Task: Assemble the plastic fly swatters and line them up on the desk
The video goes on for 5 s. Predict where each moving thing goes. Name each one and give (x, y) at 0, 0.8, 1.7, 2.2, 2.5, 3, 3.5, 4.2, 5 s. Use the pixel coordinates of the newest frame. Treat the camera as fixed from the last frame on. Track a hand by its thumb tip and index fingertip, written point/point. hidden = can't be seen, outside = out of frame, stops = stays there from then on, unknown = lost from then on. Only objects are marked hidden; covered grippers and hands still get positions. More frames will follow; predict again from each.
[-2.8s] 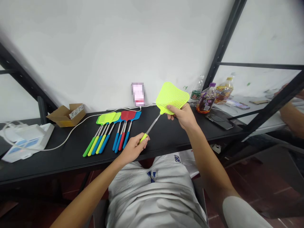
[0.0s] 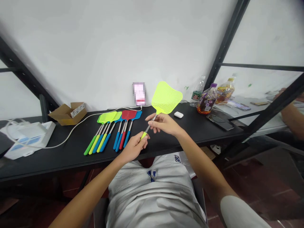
lime green swatter head: (166, 98) (170, 98) (187, 90) (165, 95) (175, 88) (170, 101) (161, 110) stops
metal swatter handle with lime grip: (147, 130) (145, 131) hidden (147, 128) (156, 120) (173, 122) (173, 123) (176, 125) (176, 125)
left hand: (148, 137)/(149, 140) (148, 137)/(149, 141) (148, 137)/(148, 143) (147, 135)/(147, 141) (149, 137)/(148, 139) (149, 140)/(149, 143) (123, 132)/(118, 136) (106, 132)/(99, 135) (97, 138)/(93, 142)
right hand: (148, 123)/(147, 123) (149, 121)/(151, 127) (164, 107)/(163, 114) (143, 130)/(144, 130) (152, 117)/(155, 119) (171, 119)/(173, 123) (169, 121)/(171, 122) stops

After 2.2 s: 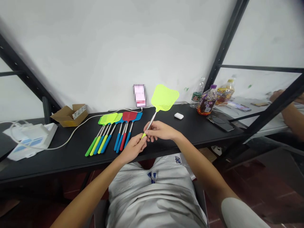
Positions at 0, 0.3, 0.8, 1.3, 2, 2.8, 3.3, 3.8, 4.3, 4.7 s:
lime green swatter head: (164, 98) (173, 90) (169, 103) (161, 111) stops
metal swatter handle with lime grip: (147, 130) (155, 122) (173, 124) (173, 125) (176, 127) stops
lime green swatter head: (105, 119) (105, 119) (105, 119) (105, 119) (105, 119) (105, 119) (105, 118) (104, 104) (163, 126) (157, 126)
lime green swatter grip: (95, 147) (95, 147) (95, 147) (95, 147) hidden hidden (94, 147) (94, 151) (95, 158) (96, 169)
telescopic metal rod: (102, 131) (102, 131) (102, 131) (102, 131) (102, 131) (102, 131) (102, 128) (101, 118) (147, 147) (135, 143)
left hand: (147, 137)/(148, 142) (149, 139)/(149, 140) (149, 141)/(149, 144) (123, 134)/(119, 138) (107, 134)/(100, 137) (98, 140)/(94, 143) (104, 130)/(99, 132) (103, 124)/(99, 128) (143, 152)/(139, 157) (135, 145)/(136, 144)
right hand: (143, 131)/(145, 132) (152, 119)/(155, 120) (171, 121)/(173, 124) (169, 123)/(171, 123) (167, 121)/(171, 124) (167, 122)/(171, 124) (167, 122)/(171, 124) (168, 120)/(172, 123) (165, 111)/(162, 117) (165, 125)/(164, 126)

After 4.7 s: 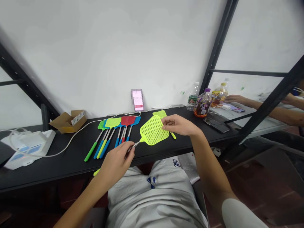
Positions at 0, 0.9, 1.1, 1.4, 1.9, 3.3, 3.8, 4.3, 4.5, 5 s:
lime green swatter head: (154, 130) (147, 133) (150, 135) (150, 134) (157, 124) (148, 136) (153, 135) stops
lime green swatter grip: (96, 172) (89, 172) (89, 173) (90, 173) (87, 175) (89, 179) (94, 179) (133, 158) (133, 158) (136, 157)
telescopic metal rod: (133, 147) (124, 150) (125, 150) (125, 151) (123, 151) (129, 152) (134, 159) (150, 148) (150, 148) (155, 146)
left hand: (134, 149)/(135, 148) (131, 146)/(120, 157) (132, 146)/(119, 158) (133, 147)/(119, 159) (132, 147)/(119, 163) (135, 153)/(123, 164) (140, 159)/(129, 169) stops
right hand: (162, 129)/(161, 130) (160, 123)/(156, 131) (161, 121)/(155, 128) (158, 131)/(156, 128) (164, 119)/(164, 118) (146, 138)/(150, 139) (143, 156)/(148, 159) (161, 141)/(167, 147) (162, 142)/(169, 148) (167, 140)/(173, 145)

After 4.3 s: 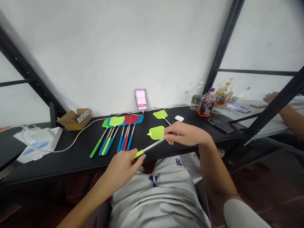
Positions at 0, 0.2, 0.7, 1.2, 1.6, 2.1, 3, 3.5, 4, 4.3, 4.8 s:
lime green swatter grip: (137, 155) (138, 154) (140, 154) (146, 150) (146, 149) (148, 150) (151, 155) (147, 149) stops
telescopic metal rod: (154, 145) (154, 145) (159, 143) (165, 134) (166, 132) (170, 129) (179, 128) (183, 119) (169, 126) stops
left hand: (144, 156)/(132, 164) (144, 156)/(132, 165) (143, 156)/(132, 166) (145, 156)/(134, 166) (145, 156)/(134, 165) (147, 157)/(137, 168) (149, 164)/(139, 173) (147, 155)/(142, 166) (147, 156)/(141, 166) stops
right hand: (164, 138)/(170, 145) (166, 140)/(172, 146) (170, 138)/(176, 143) (174, 124)/(181, 134) (174, 121)/(183, 131) (159, 130)/(170, 141) (178, 119)/(188, 131) (182, 110)/(193, 121) (167, 118)/(179, 126) stops

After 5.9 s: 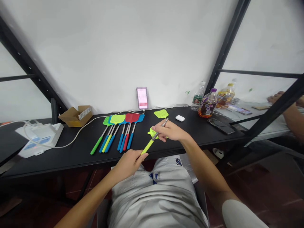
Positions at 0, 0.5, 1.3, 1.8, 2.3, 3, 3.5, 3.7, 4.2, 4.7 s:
lime green swatter head: (153, 132) (153, 132) (153, 132) (153, 132) (153, 132) (153, 132) (153, 132) (153, 132) (157, 124) (160, 130)
lime green swatter grip: (147, 148) (145, 146) hidden hidden hidden (133, 147) (130, 152) (129, 154) (126, 158) (130, 163)
telescopic metal rod: (160, 129) (157, 129) (152, 138) (152, 149) (149, 179) (148, 137) (153, 140) (151, 139) (141, 132) (147, 136)
left hand: (148, 153)/(140, 164) (147, 153)/(143, 162) (145, 150)/(146, 156) (140, 161)/(135, 171) (136, 186)/(124, 194) (138, 146)/(136, 148) unknown
right hand: (152, 129)/(164, 135) (148, 130)/(159, 135) (144, 149)/(149, 150) (145, 164)/(148, 161) (143, 196)/(143, 186) (142, 133)/(149, 147) (148, 150)/(152, 145) (145, 144)/(148, 142) (153, 130)/(154, 123) (156, 137)/(159, 124)

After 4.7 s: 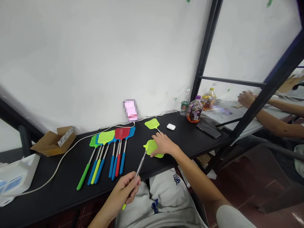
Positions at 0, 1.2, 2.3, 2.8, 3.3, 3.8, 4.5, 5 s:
lime green swatter head: (153, 149) (164, 153) (171, 158) (169, 159) (151, 137) (138, 134) (141, 127) (94, 137)
lime green swatter grip: (125, 205) hidden hidden hidden hidden (128, 215) (129, 201) (76, 191)
telescopic metal rod: (141, 164) (142, 168) (150, 181) (149, 180) (138, 168) (134, 174) (135, 164) (85, 162)
left hand: (140, 176)/(139, 187) (139, 180)/(142, 179) (143, 192)/(146, 194) (144, 190)/(144, 196) (137, 183)/(138, 190) (137, 185)/(137, 186) (134, 188)/(135, 187) (85, 177)/(83, 180)
right hand: (151, 158)/(152, 141) (152, 154)/(154, 151) (156, 165)/(160, 160) (153, 164)/(158, 161) (167, 126)/(166, 134) (132, 172)/(136, 171) (133, 164)/(138, 164) (163, 141)/(168, 140)

